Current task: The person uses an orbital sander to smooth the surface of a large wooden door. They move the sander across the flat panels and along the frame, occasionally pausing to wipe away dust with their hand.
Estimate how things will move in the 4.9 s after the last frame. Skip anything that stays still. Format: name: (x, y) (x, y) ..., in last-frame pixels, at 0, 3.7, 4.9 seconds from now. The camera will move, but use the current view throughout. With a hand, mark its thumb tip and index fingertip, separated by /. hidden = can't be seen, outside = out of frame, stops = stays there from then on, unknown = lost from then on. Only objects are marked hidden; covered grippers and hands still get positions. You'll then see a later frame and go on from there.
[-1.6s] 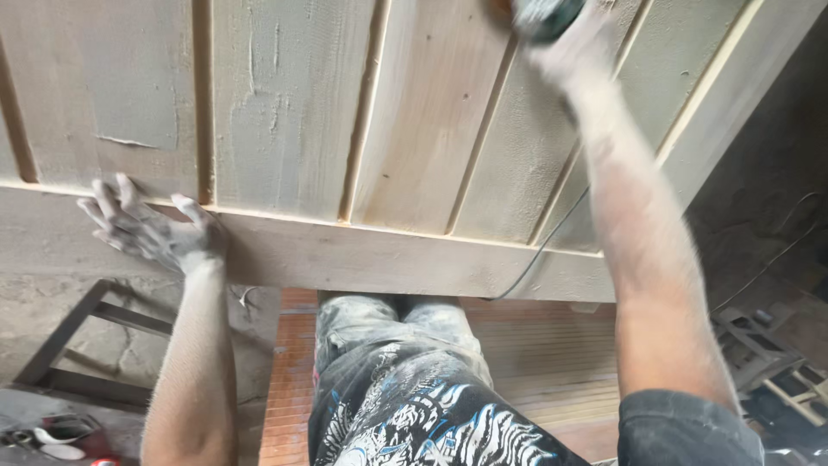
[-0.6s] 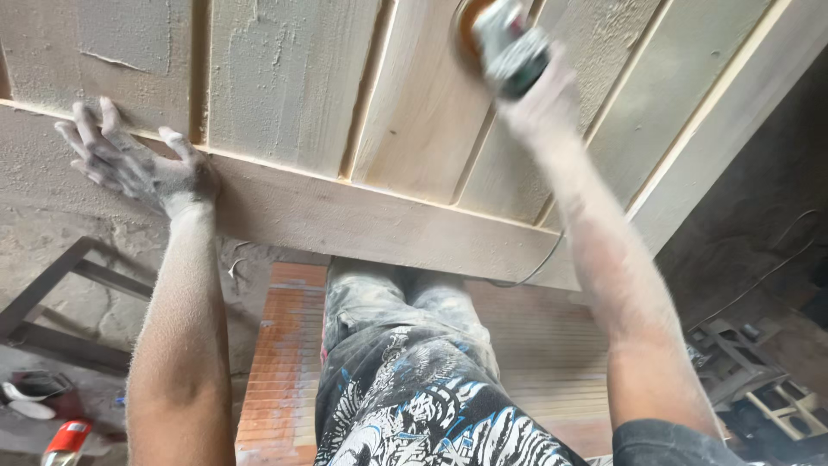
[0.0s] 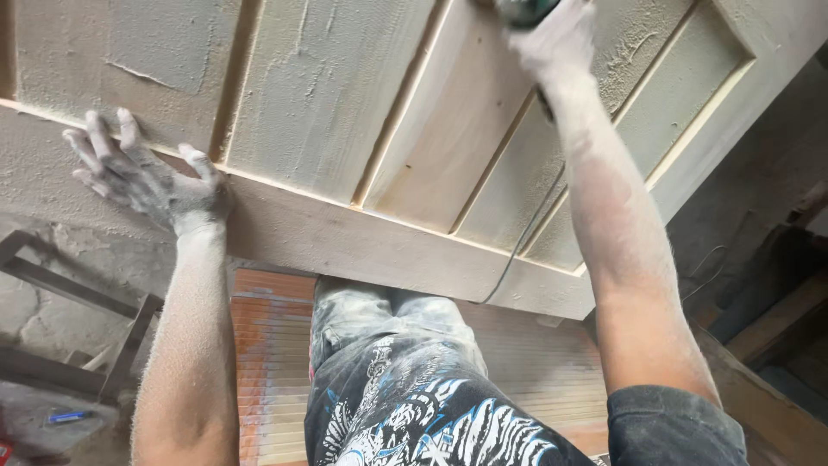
green and silver corded power sander: (524, 9) (309, 195) (307, 76)
left hand: (179, 152)/(124, 109) (96, 154)/(30, 139) (95, 155)/(30, 126)
right hand: (521, 26)/outside (306, 221)/(324, 193) (305, 104)/(334, 64)

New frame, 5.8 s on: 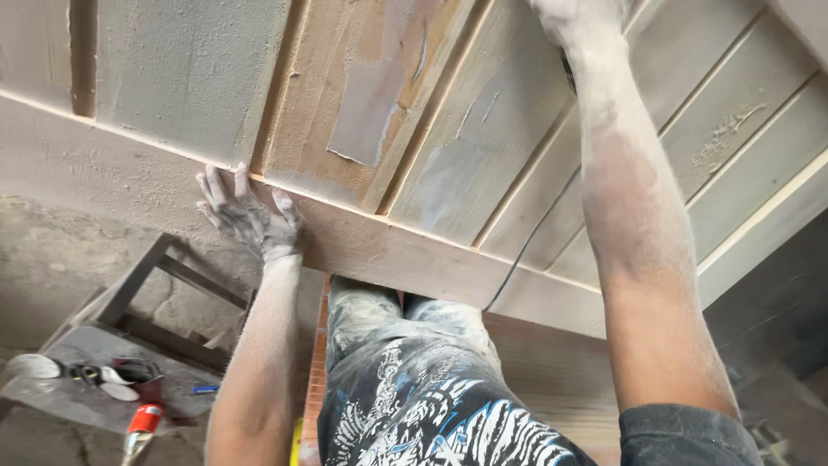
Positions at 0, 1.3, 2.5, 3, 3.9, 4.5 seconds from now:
green and silver corded power sander: hidden hidden outside outside (556, 116) outside
left hand: (278, 186)/(240, 160) (295, 146)/(258, 117) (305, 142)/(269, 113) (308, 143)/(270, 116) (314, 170)/(266, 139) (326, 177)/(285, 148)
right hand: (528, 14)/outside outside outside outside (553, 126)/(579, 102) outside

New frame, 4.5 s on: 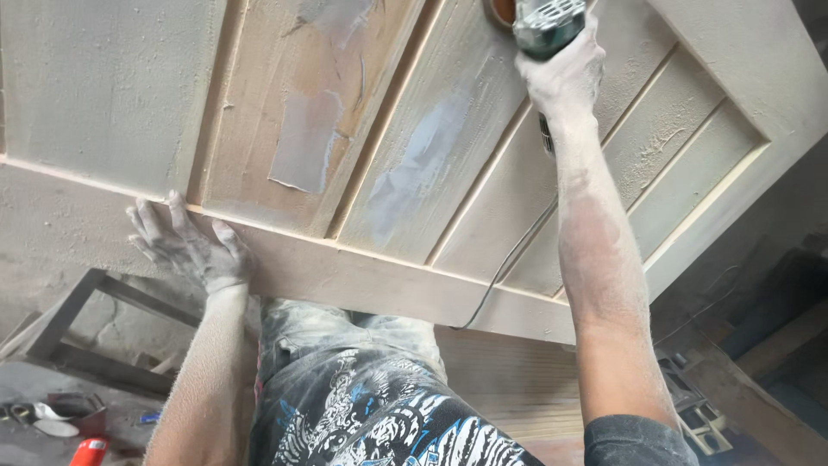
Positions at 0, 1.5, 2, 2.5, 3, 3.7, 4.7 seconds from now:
green and silver corded power sander: (550, 21) (474, 143) (417, 222) (482, 122) (428, 213) (449, 162) (485, 71)
left hand: (219, 221)/(172, 191) (214, 224)/(179, 196) (217, 234)/(183, 202) (220, 232)/(183, 204) (220, 228)/(190, 197) (220, 219)/(186, 190) (220, 202)/(184, 177)
right hand: (518, 54)/(568, 12) (462, 170)/(492, 143) (422, 237)/(436, 210) (473, 148)/(502, 117) (437, 223)/(446, 197) (444, 183)/(473, 155) (475, 102)/(507, 71)

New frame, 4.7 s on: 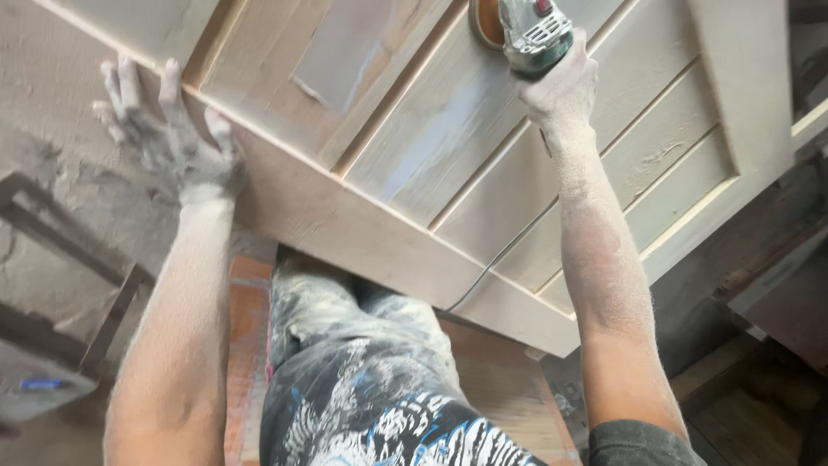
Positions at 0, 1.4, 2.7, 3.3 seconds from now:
green and silver corded power sander: (536, 36) outside outside outside
left hand: (208, 103)/(168, 59) (184, 31)/outside (175, 36)/outside (172, 41)/outside
right hand: (516, 68)/(557, 44) outside outside outside

